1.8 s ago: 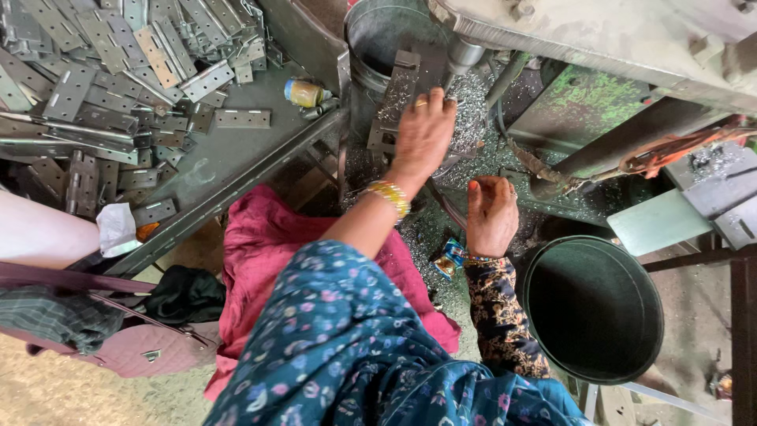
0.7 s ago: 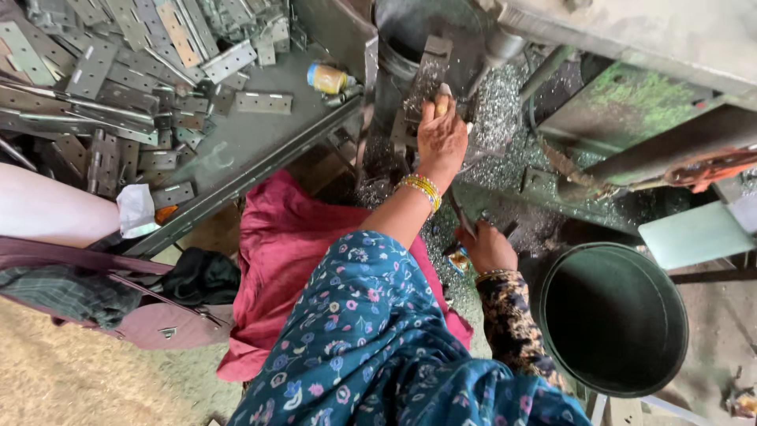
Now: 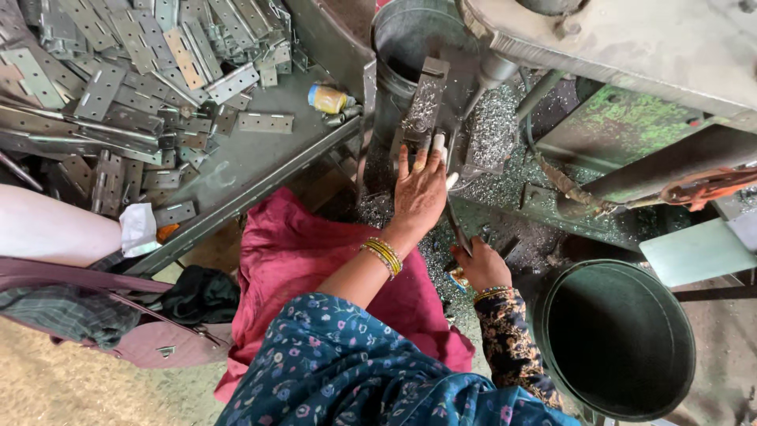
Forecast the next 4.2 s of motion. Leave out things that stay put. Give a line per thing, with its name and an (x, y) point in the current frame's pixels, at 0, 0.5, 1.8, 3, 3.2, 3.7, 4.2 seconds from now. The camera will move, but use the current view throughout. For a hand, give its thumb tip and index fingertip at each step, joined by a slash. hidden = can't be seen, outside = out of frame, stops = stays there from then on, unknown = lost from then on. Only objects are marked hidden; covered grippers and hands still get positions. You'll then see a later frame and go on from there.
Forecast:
steel hinge: (444, 144) (448, 136) (449, 130) (453, 101) (453, 101) (452, 101) (458, 84)
left hand: (454, 172)/(442, 147) (451, 164)/(443, 148) (457, 164)/(443, 143) (450, 126)/(446, 106) (448, 132)/(444, 123) (447, 134)/(442, 126) (453, 121)/(448, 114)

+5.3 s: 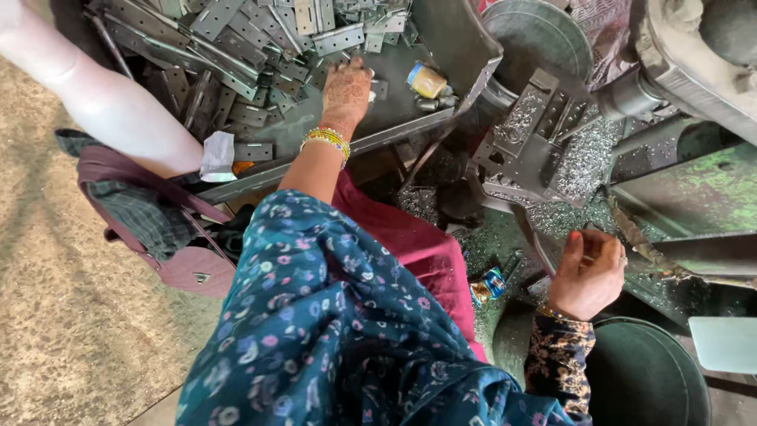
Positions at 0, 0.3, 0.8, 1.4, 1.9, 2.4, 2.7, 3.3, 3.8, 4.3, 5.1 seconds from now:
metal lever handle: (535, 240) (535, 240) (535, 240) (502, 243) (493, 258) (491, 254) (485, 257) (519, 243) (519, 243) (519, 243) (498, 242)
steel hinge: (364, 89) (367, 83) (495, 132) (540, 119) (546, 117) (546, 108) (549, 105) (534, 127) (521, 160) (525, 142) (538, 131)
left hand: (368, 77)/(369, 75) (361, 90)/(360, 84) (467, 124)/(471, 116) (523, 167)/(514, 164) (524, 158)/(518, 149) (526, 150)/(523, 142) (531, 138)/(526, 124) (511, 168)/(507, 142) (499, 185)/(509, 164) (508, 180)/(499, 181) (520, 160)/(518, 151)
right hand: (573, 226)/(582, 239) (558, 231)/(568, 238) (536, 235)/(543, 240) (486, 257)/(497, 261) (486, 263)/(495, 272) (480, 267)/(487, 274) (481, 268)/(491, 277) (544, 231)/(553, 232) (549, 227)/(555, 231) (539, 232)/(545, 232) (486, 266)/(495, 273)

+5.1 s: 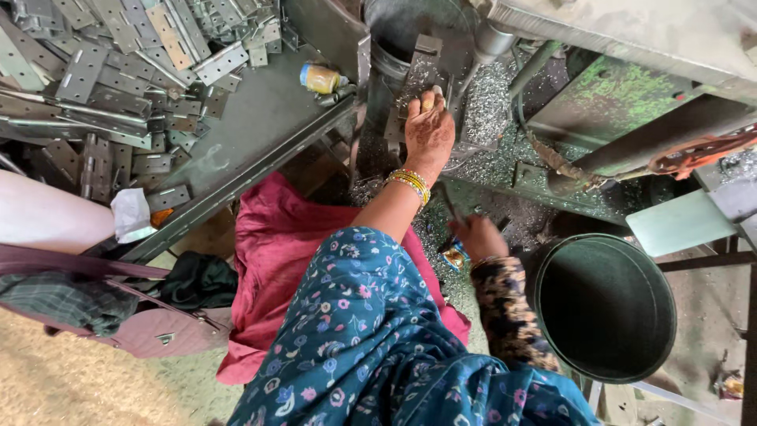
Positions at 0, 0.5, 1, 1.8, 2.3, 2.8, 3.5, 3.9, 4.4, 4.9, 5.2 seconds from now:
metal lever handle: (452, 206) (448, 218) (453, 215) (460, 194) (460, 194) (460, 194) (448, 206) (450, 206) (449, 223) stops
steel hinge: (447, 92) (449, 74) (447, 68) hidden hidden hidden hidden hidden hidden hidden hidden
steel hinge: (221, 63) (221, 63) (221, 63) (221, 63) (235, 74) (326, 110) (444, 84) (445, 83) (448, 74) (446, 74) (453, 69)
left hand: (442, 124)/(438, 116) (445, 110)/(439, 106) (445, 102)/(437, 95) (311, 87)/(297, 72) (234, 96)/(232, 84) (316, 104)/(304, 93) (448, 136)/(436, 124) (442, 137)/(435, 130) (446, 116)/(438, 97) (445, 110)/(446, 96) (450, 99)/(446, 78)
right hand: (450, 232)/(460, 236) (444, 232)/(456, 237) (447, 228)/(460, 233) (512, 183)/(518, 180) (506, 179)/(516, 183) (474, 194)/(482, 195) (445, 226)/(462, 226) (449, 228)/(461, 236) (447, 236)/(459, 236) (446, 238)/(451, 241) (446, 236)/(453, 241)

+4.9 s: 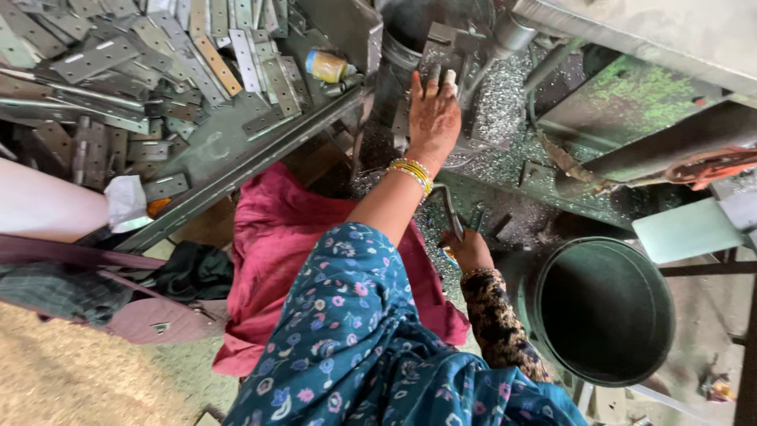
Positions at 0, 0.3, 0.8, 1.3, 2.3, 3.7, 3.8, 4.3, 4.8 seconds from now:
metal lever handle: (453, 217) (449, 217) (462, 201) (456, 193) (457, 212) (461, 200) (452, 213) (477, 198) (477, 198)
steel hinge: (457, 66) (464, 61) (440, 125) (449, 106) (462, 85) (459, 63) (460, 59) hidden hidden
left hand: (453, 103)/(454, 88) (458, 91)/(455, 69) (436, 148)/(441, 137) (453, 143)/(437, 127) (457, 121)/(452, 117) (453, 98)/(446, 91) (454, 91)/(446, 82) (344, 103)/(334, 86) (294, 86)/(284, 85)
right hand: (447, 233)/(451, 236) (447, 231)/(453, 236) (478, 192)/(483, 191) (465, 200)/(471, 201) (455, 226)/(466, 235) (455, 223)/(470, 231) (450, 225)/(463, 234) (510, 186)/(522, 185) (502, 176)/(512, 181)

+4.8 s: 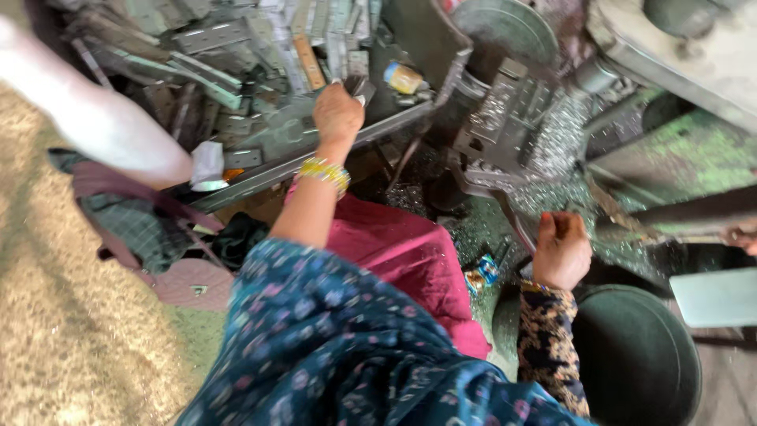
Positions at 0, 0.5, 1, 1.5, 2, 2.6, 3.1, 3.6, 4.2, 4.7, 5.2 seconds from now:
metal lever handle: (516, 225) (505, 228) (487, 234) (491, 222) (489, 223) (488, 222) (495, 226) (487, 230) (498, 218) (495, 225) (490, 239)
steel hinge: (358, 91) (514, 121) (520, 104) (520, 105) (524, 100) (521, 101) (524, 96) (530, 99) (510, 148) (517, 120) (515, 122)
left hand: (359, 93)/(349, 91) (503, 175)/(493, 148) (507, 157)/(500, 133) (498, 156)/(496, 140) (503, 145)/(499, 139) (498, 137)/(499, 122) (501, 134)/(502, 122) (510, 124)/(512, 106) (476, 174)/(487, 160) (507, 153)/(501, 148) (507, 147)/(500, 134)
right hand: (544, 211)/(552, 218) (513, 222)/(523, 224) (484, 241)/(488, 258) (492, 236)/(494, 262) (488, 241)/(492, 263) (487, 241)/(490, 249) (484, 248)/(494, 261) (478, 252)/(480, 254) (486, 230)/(503, 242) (483, 236)/(498, 247) (477, 251)/(485, 259)

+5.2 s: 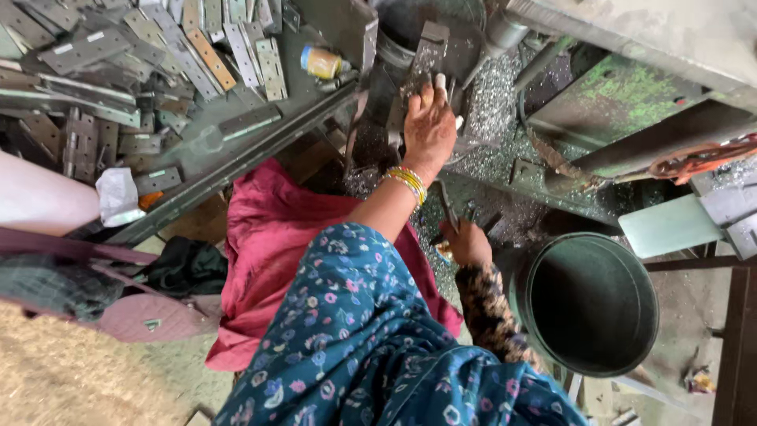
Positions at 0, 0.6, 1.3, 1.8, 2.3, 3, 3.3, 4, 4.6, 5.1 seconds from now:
metal lever handle: (450, 209) (451, 196) (446, 207) (446, 208) (457, 202) (500, 202) (500, 202) (444, 213) (458, 200) (450, 206)
steel hinge: (450, 88) (449, 90) (451, 68) (442, 58) hidden hidden hidden hidden hidden hidden
steel hinge: (271, 69) (271, 69) (271, 69) (271, 69) (268, 40) (359, 168) (445, 120) (449, 71) (456, 73) (459, 74)
left hand: (450, 114)/(441, 102) (443, 116)/(439, 107) (447, 98)/(444, 87) (443, 96)/(442, 78) (285, 64)/(271, 52) (365, 159)/(365, 146) (433, 114)/(430, 106) (447, 128)/(438, 114) (450, 105)/(444, 95) (450, 107)/(446, 84)
right hand: (441, 223)/(451, 229) (447, 217)/(460, 226) (442, 223)/(449, 234) (442, 230)/(444, 236) (458, 221)/(478, 222) (370, 182)/(369, 156) (459, 163)/(481, 132) (448, 234)/(456, 233) (451, 239)/(474, 219) (454, 228)/(468, 225)

